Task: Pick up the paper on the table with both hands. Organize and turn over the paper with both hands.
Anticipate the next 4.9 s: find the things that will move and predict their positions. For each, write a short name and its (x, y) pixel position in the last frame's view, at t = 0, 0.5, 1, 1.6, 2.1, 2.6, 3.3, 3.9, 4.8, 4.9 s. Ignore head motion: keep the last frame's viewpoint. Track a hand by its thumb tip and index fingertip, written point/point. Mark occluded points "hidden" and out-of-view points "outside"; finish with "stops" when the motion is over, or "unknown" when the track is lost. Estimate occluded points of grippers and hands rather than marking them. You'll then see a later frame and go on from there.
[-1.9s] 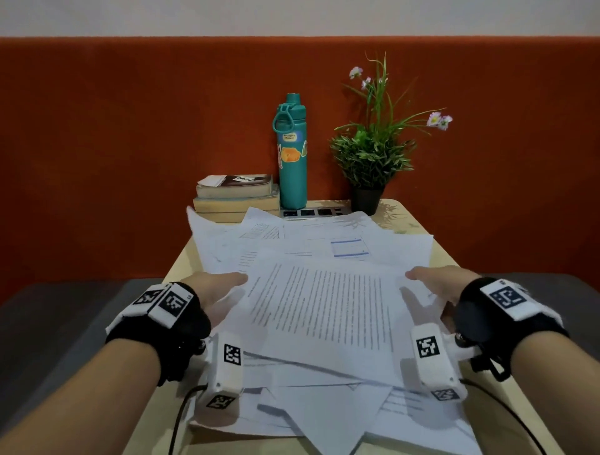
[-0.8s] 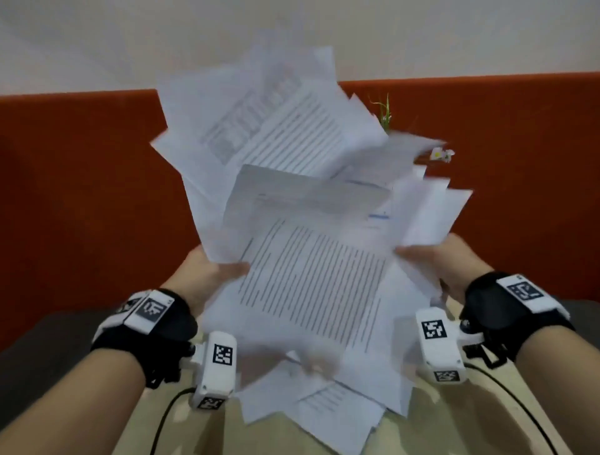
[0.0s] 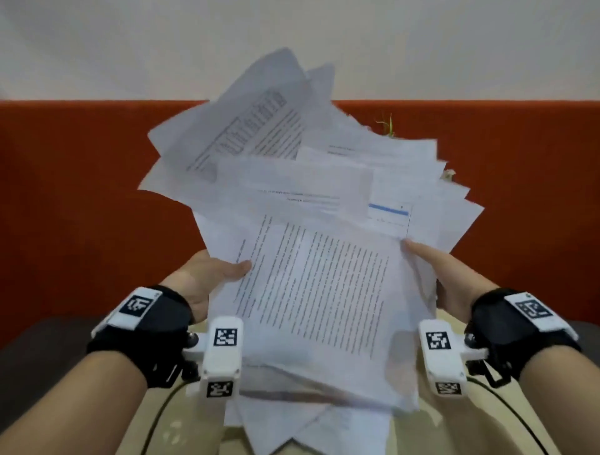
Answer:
stack of printed white papers: (314, 258) (305, 315) (315, 338) (313, 359) (316, 359) (304, 358) (284, 277) (312, 264) (312, 217) (315, 220)
left hand: (249, 268)/(256, 260) (247, 332)/(234, 306) (259, 336)/(261, 309) (241, 342)/(238, 333) (273, 303)/(250, 276) (258, 336)/(248, 317) (241, 298)/(235, 291) (258, 272)/(259, 248) (260, 219)/(248, 207) (262, 215)/(247, 205)
right hand: (396, 242)/(387, 256) (378, 291)/(380, 303) (370, 320)/(375, 317) (376, 337)/(386, 341) (381, 342)/(392, 349) (360, 346)/(361, 338) (391, 290)/(399, 307) (400, 238)/(403, 221) (372, 221)/(380, 205) (370, 217)/(376, 200)

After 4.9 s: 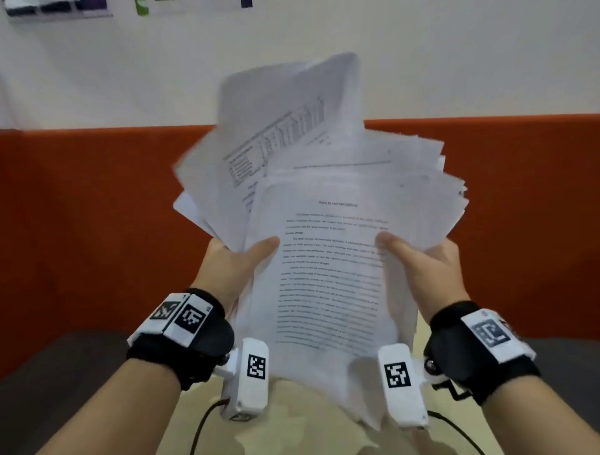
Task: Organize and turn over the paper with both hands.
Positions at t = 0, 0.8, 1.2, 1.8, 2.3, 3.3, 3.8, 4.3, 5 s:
stack of printed white papers: (328, 239) (320, 267) (322, 260) (316, 267) (300, 289) (314, 278) (318, 245) (310, 258) (326, 276)
left hand: (276, 235)/(262, 225) (268, 247)/(273, 235) (260, 263)/(270, 238) (265, 253)/(264, 232) (251, 266)/(253, 248) (276, 266)/(260, 252) (267, 224)/(245, 217) (256, 230)/(256, 212) (286, 243)/(274, 234)
right hand: (382, 236)/(388, 220) (380, 258)/(386, 240) (385, 254)/(378, 232) (383, 242)/(382, 213) (400, 254)/(392, 235) (399, 90)/(390, 89) (370, 253)/(371, 223) (380, 252)/(371, 231) (366, 261)/(364, 244)

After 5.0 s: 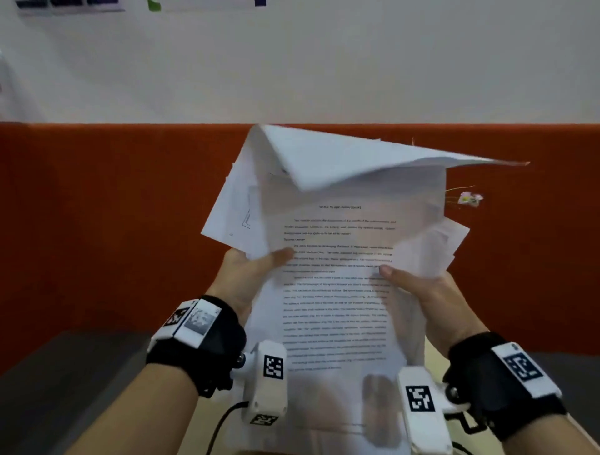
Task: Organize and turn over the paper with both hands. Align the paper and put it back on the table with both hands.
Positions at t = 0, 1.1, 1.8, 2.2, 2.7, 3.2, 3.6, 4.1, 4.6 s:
stack of printed white papers: (339, 286) (350, 285) (343, 250) (347, 269) (344, 265) (349, 268) (355, 282) (351, 290) (336, 255)
left hand: (299, 251)/(285, 240) (247, 230)/(248, 237) (298, 230)/(259, 180) (301, 231)/(257, 193) (289, 228)/(253, 192) (390, 167)/(362, 51) (396, 225)/(386, 143) (374, 230)/(363, 212) (253, 222)/(252, 218)
right hand: (383, 272)/(379, 253) (403, 266)/(397, 259) (393, 238)/(398, 216) (396, 226)/(418, 211) (385, 242)/(407, 219) (379, 267)/(381, 250) (382, 266)/(385, 249) (377, 255)/(376, 246) (416, 247)/(425, 229)

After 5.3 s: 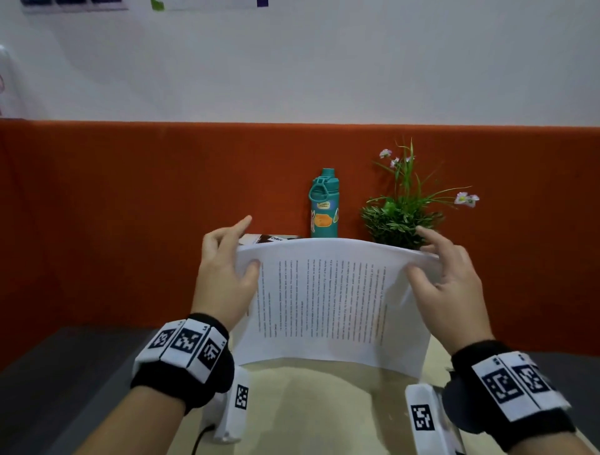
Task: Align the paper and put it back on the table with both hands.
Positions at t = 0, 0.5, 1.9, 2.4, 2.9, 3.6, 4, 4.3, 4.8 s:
stack of printed white papers: (333, 302) (341, 297) (339, 285) (340, 278) (352, 274) (337, 313) (339, 309) (338, 312) (338, 304)
left hand: (256, 257)/(257, 221) (309, 255)/(292, 188) (282, 279)/(284, 267) (275, 266)/(282, 259) (268, 234)/(246, 196) (247, 286)/(252, 279) (258, 282)/(254, 277) (255, 291)/(256, 284) (249, 305)/(248, 294)
right hand: (409, 264)/(403, 233) (398, 246)/(383, 229) (404, 270)/(389, 272) (403, 261)/(432, 225) (412, 226)/(412, 215) (430, 291)/(422, 292) (425, 288)/(418, 289) (424, 302)/(413, 294) (420, 329)/(413, 328)

